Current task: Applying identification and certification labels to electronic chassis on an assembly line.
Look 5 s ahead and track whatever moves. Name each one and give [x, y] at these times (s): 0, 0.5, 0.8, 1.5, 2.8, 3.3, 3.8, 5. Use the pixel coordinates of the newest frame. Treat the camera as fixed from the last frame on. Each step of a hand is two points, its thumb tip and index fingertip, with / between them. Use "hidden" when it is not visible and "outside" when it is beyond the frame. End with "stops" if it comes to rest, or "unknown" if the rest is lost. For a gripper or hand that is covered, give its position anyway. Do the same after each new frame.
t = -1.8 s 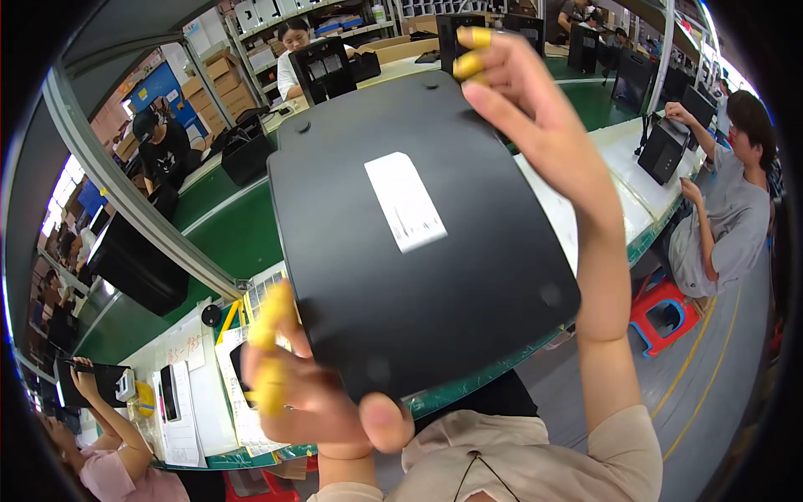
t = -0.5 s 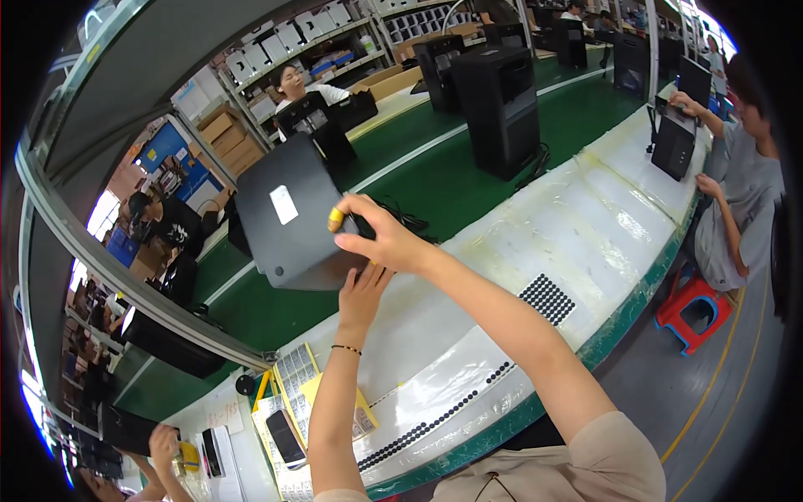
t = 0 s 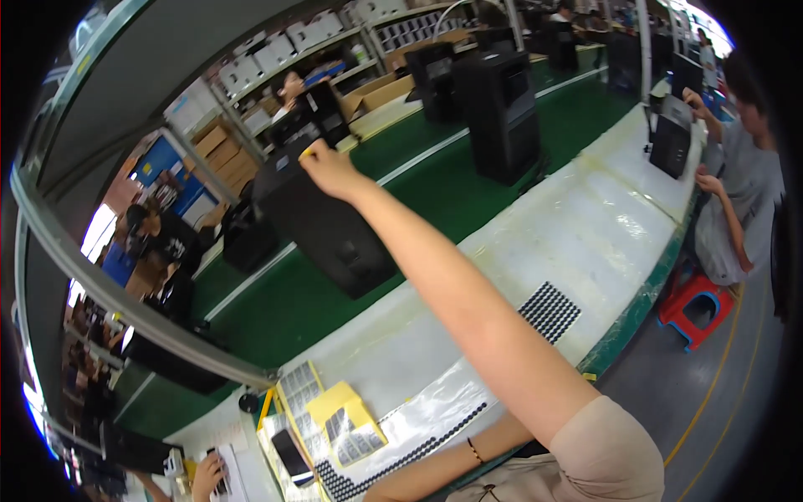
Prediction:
left hand: [540, 403]/[544, 385] [564, 431]/[571, 422] [565, 434]/[567, 428] [567, 428]/[574, 419] stops
right hand: [298, 161]/[304, 158] [359, 353]/[354, 339] [379, 391]/[374, 384] [391, 400]/[382, 394] stops

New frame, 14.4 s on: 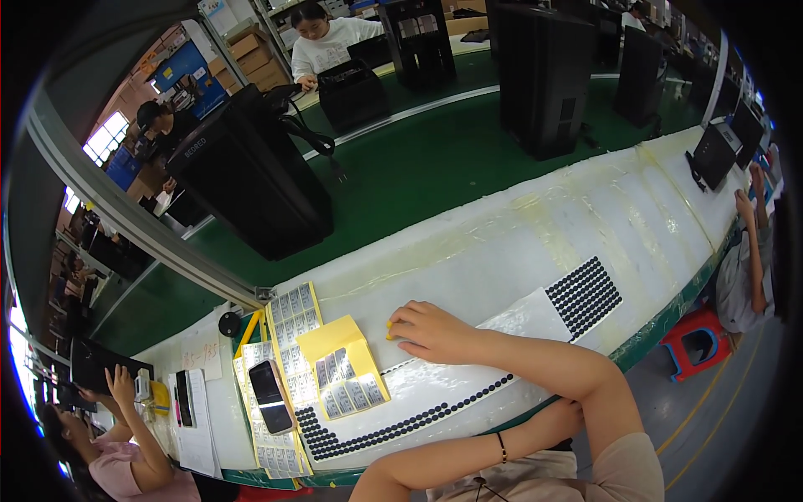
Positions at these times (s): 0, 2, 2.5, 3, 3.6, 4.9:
folded yellow sheet of silver labels: [343, 368] [343, 368] [343, 368] [343, 368] [343, 368] [363, 325]
left hand: [568, 426]/[574, 417] [568, 426]/[573, 418] [569, 424]/[576, 414] [568, 425]/[574, 416] [569, 425]/[576, 415] [579, 429]/[591, 416]
right hand: [404, 349]/[396, 339] [404, 349]/[396, 339] [403, 349]/[396, 339] [403, 349]/[395, 339] [404, 349]/[395, 339] [387, 276]/[385, 235]

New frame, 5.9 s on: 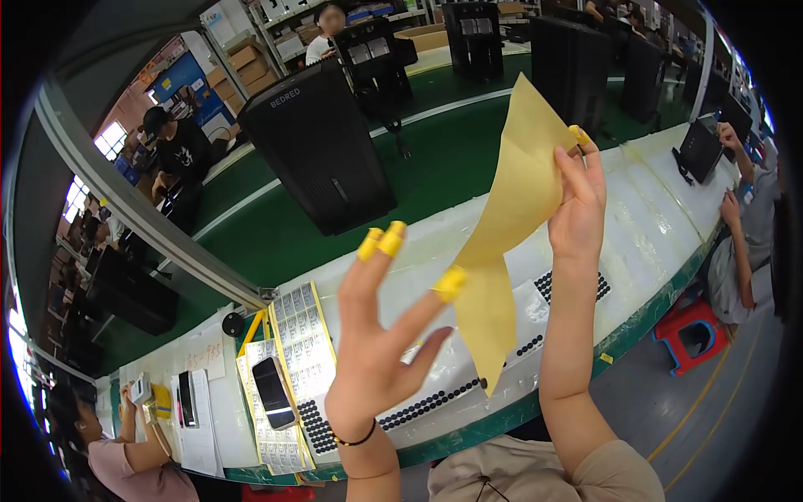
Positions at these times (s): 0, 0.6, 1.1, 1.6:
folded yellow sheet of silver labels: [512, 226] [437, 248] [436, 256] [481, 309]
left hand: [433, 331]/[446, 293] [413, 289]/[401, 278] [395, 270]/[357, 251] [467, 318]/[445, 270]
right hand: [564, 151]/[571, 131] [509, 182]/[478, 170] [475, 240]/[466, 216] [468, 298]/[484, 263]

